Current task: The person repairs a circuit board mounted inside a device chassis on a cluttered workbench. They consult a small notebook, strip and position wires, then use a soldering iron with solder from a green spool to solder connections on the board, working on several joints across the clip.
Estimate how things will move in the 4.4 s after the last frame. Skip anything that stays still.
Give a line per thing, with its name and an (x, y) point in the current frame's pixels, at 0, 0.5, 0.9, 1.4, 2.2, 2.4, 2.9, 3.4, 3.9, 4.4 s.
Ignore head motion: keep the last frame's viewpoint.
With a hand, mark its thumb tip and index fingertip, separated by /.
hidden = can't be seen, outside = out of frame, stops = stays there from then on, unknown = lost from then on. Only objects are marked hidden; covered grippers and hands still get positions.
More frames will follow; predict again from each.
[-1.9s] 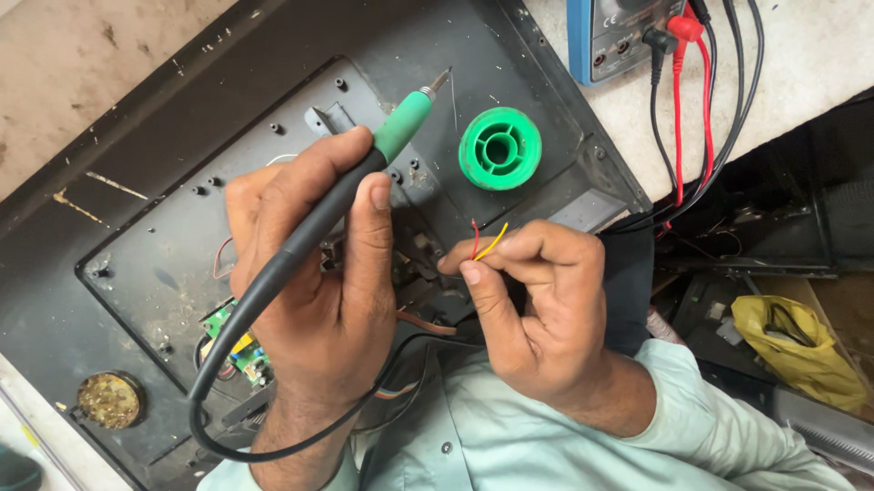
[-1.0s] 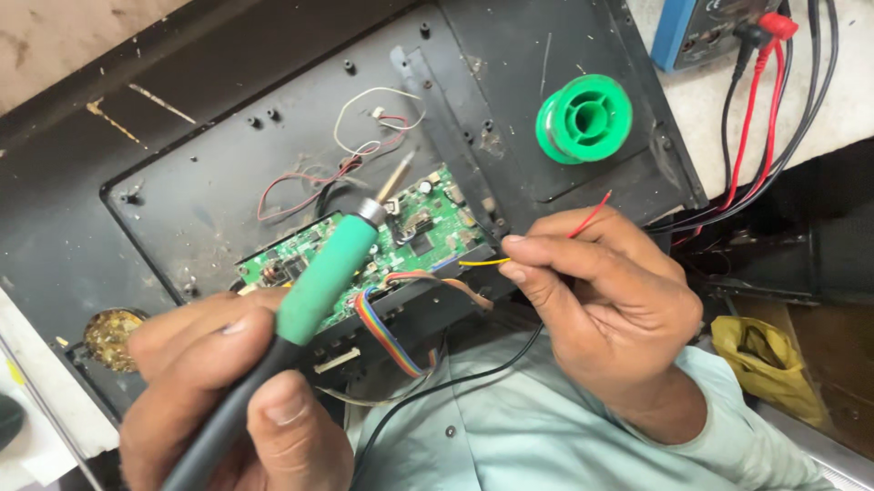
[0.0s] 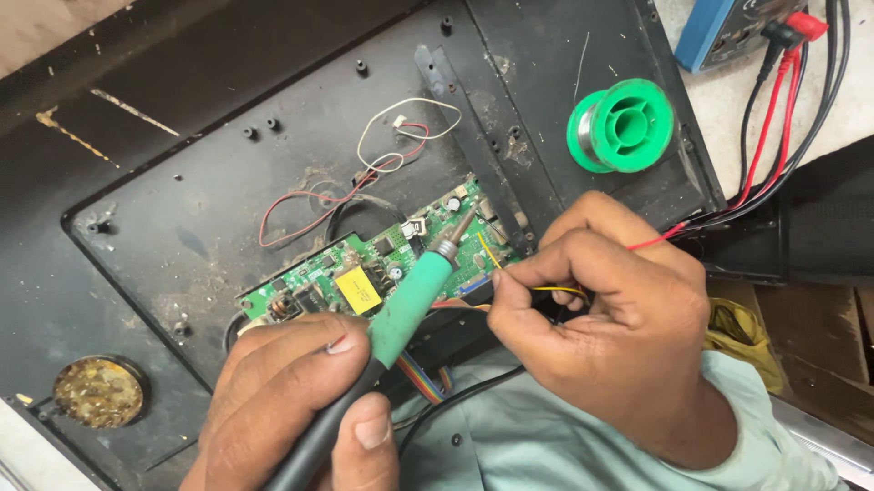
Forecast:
green and black soldering iron: (395, 327) (390, 308) (397, 295) (404, 283) (409, 280) (408, 280) (409, 281) (387, 298) (386, 301) (379, 306)
thin red wire: (653, 241) (632, 214) (626, 215) stops
left hand: (372, 382)/(330, 345) (362, 347)/(324, 312) (375, 327)/(343, 296) (384, 313)/(352, 283) (383, 310)/(357, 279) (383, 310)/(357, 278) (385, 308)/(357, 280) (350, 332)/(323, 300) (347, 337)/(323, 305) (338, 346)/(310, 316)
right hand: (496, 278)/(526, 272) (497, 264)/(532, 267) (492, 262)/(527, 262) (489, 259)/(524, 260) (492, 262)/(528, 264) (493, 262)/(529, 265) (495, 264)/(530, 263) (499, 264)/(536, 267) (498, 262)/(534, 265) (490, 271)/(520, 266)

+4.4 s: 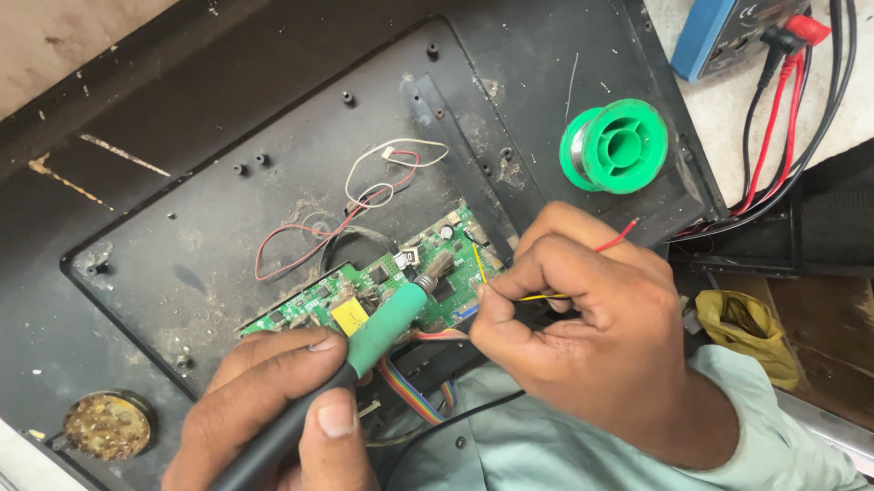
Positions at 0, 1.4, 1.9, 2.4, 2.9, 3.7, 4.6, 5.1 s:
green and black soldering iron: (373, 341) (403, 455) outside outside (323, 432) outside (126, 442) (94, 384)
green solder spool: (616, 146) (616, 146) (616, 146) (616, 146) (605, 153) (545, 472) (571, 312) (540, 322)
thin yellow wire: (526, 297) (488, 254) stops
thin red wire: (615, 241) (547, 490) outside (533, 384) (649, 290) (650, 461) (592, 336) (566, 280)
left hand: (333, 384)/(304, 355) outside outside outside outside/(346, 489) outside (161, 484)/(71, 467) (13, 421)/(27, 365)
right hand: (485, 297)/(514, 294) outside outside (551, 376)/(563, 351) (646, 223)/(629, 207) outside/(602, 428) (511, 337)/(541, 288) (494, 338)/(490, 320)

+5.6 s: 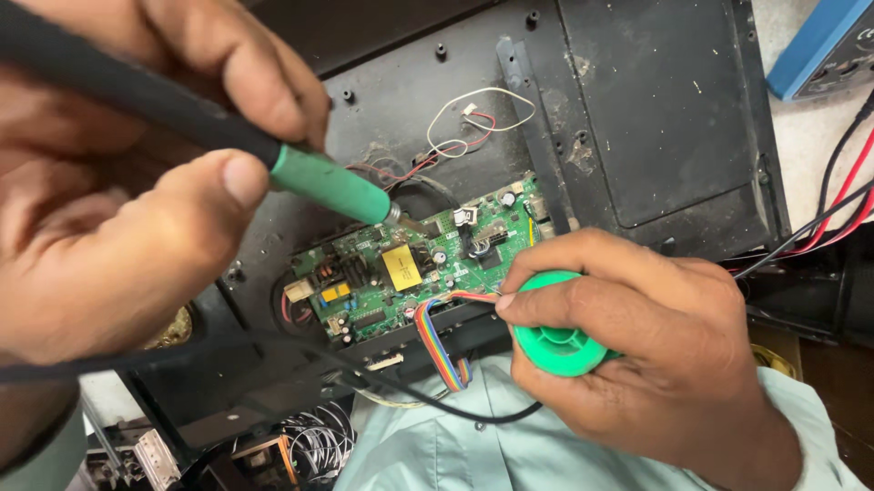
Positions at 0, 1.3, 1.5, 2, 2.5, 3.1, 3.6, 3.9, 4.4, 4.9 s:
green and black soldering iron: (303, 173) (354, 113) (361, 117) (384, 130) (391, 125) (396, 120) (403, 124) stops
green solder spool: (560, 326) (536, 315) (531, 314) (521, 291) (512, 292) (508, 295) (505, 288) (502, 288) (494, 284) (502, 288)
thin red wire: hidden (551, 256) (544, 257) (521, 222) (519, 224) (516, 224) (512, 217) (511, 213) stops
left hand: (258, 153)/(281, 95) (294, 95)/(330, 45) (301, 102)/(338, 69) (342, 115)/(379, 91) (363, 100)/(390, 80) (368, 101)/(393, 85) (384, 99)/(404, 84) stops
right hand: (515, 332)/(521, 309) (500, 311)/(482, 262) (496, 314)/(477, 265) (485, 298)/(475, 256) (484, 304)/(477, 255) (481, 305)/(477, 254) (477, 306)/(476, 262) (475, 303)/(474, 260) (466, 299)/(473, 259) (473, 306)/(475, 267)

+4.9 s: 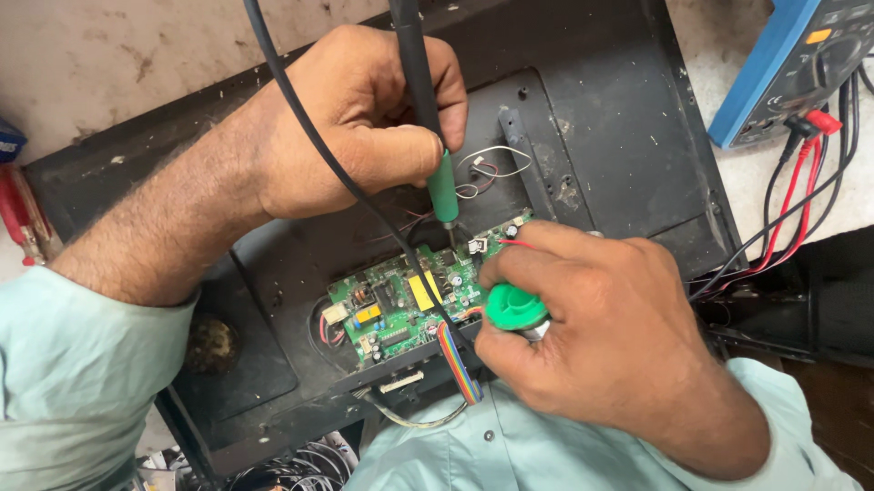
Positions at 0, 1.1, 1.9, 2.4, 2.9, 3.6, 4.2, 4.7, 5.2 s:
green and black soldering iron: (441, 177) (441, 169) (442, 166) (444, 167) (445, 166) (447, 176) (451, 191) stops
green solder spool: (518, 306) (522, 307) (518, 303) (512, 293) (507, 288) (578, 298) (615, 154) (611, 163) (611, 163)
thin red wire: (518, 243) (526, 243) (522, 238) (512, 228) (505, 222) (591, 234) (674, 224) (751, 215) (682, 301)
left hand: (426, 159)/(441, 149) (428, 146)/(443, 140) (431, 143)/(443, 138) (432, 147)/(445, 139) (428, 149)/(445, 138) (425, 161)/(442, 150) (422, 182)/(437, 165) (421, 196)/(430, 177) (414, 192)/(428, 174)
right hand: (495, 322)/(495, 289) (505, 318)/(506, 283) (500, 314)/(498, 279) (493, 302)/(497, 272) (487, 299)/(494, 269) (547, 300)/(547, 260) (584, 178)/(635, 106) (717, 228)/(777, 161) (686, 281)/(697, 275)

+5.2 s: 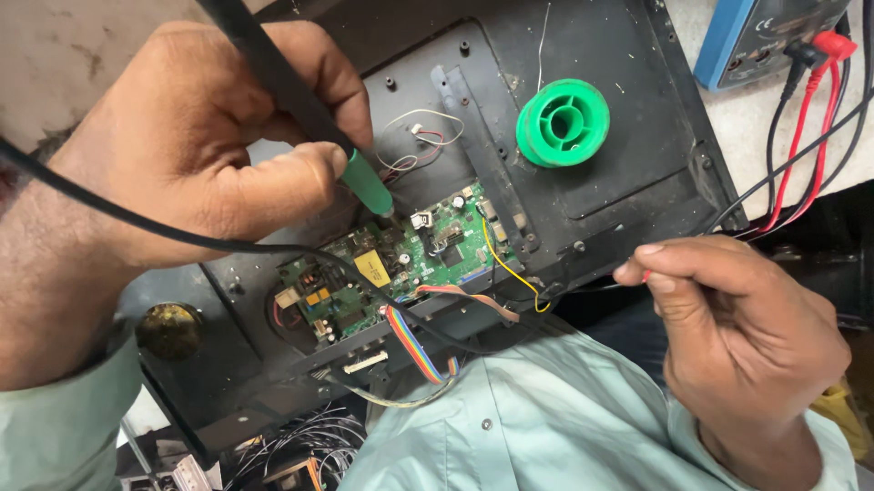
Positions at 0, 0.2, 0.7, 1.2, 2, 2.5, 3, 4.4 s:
green and black soldering iron: (359, 175) (338, 174) (358, 174) (361, 174) (356, 170) (347, 175) (301, 195) (314, 182)
thin red wire: (646, 276) (628, 274) (620, 279) (609, 283) (521, 272) (449, 251) (416, 241) (398, 242)
left hand: (318, 176)/(339, 155) (304, 169)/(320, 137) (321, 170)/(341, 152) (322, 172)/(340, 150) (317, 167)/(333, 148) (315, 162)/(332, 136) (260, 184)/(276, 165) (273, 174)/(294, 149)
right hand: (650, 252)/(662, 245) (643, 261)/(656, 250) (635, 264)/(644, 251) (618, 266)/(629, 254) (537, 270)/(553, 252) (473, 258)/(483, 240) (434, 261)/(441, 244) (410, 266)/(436, 257)

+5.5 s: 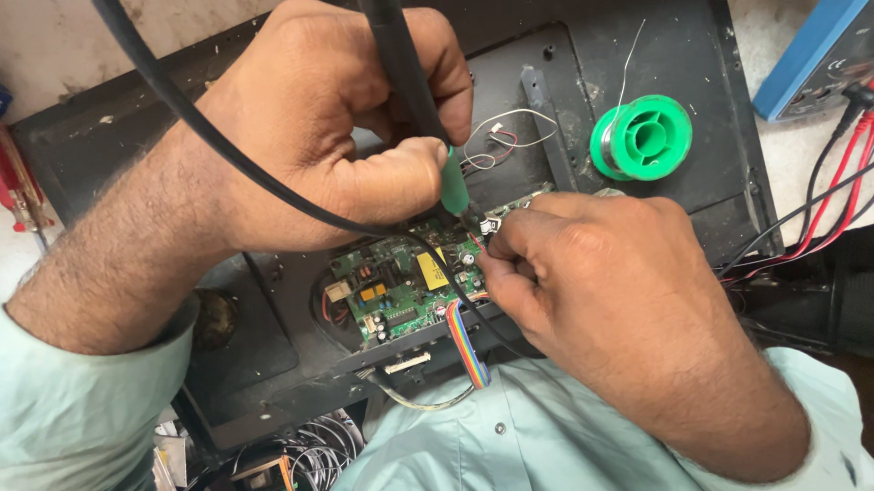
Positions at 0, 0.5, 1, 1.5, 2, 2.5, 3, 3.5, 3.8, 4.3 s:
green and black soldering iron: (452, 173) (449, 174) (364, 209) (386, 257) (461, 201) (463, 191) (469, 191) (475, 180) (473, 177) (182, 337)
thin red wire: (478, 241) (477, 242) (480, 246) (484, 253) (482, 247) (483, 246) (485, 249) (485, 250) (487, 255) (584, 291)
left hand: (411, 160)/(433, 140) (416, 159)/(434, 143) (324, 199)/(346, 163) (325, 263)/(346, 224) (435, 197)/(435, 165) (423, 175)/(433, 148) (430, 172)/(440, 146) (434, 182)/(441, 156) (414, 190)/(422, 164) (159, 429)/(201, 329)
right hand: (492, 262)/(513, 259) (491, 266)/(510, 256) (491, 267)/(511, 261) (493, 273)/(516, 266) (490, 271)/(514, 264) (490, 271)/(512, 261) (491, 272)/(514, 262) (495, 273)/(515, 264) (502, 277)/(518, 267) (598, 311)/(621, 290)

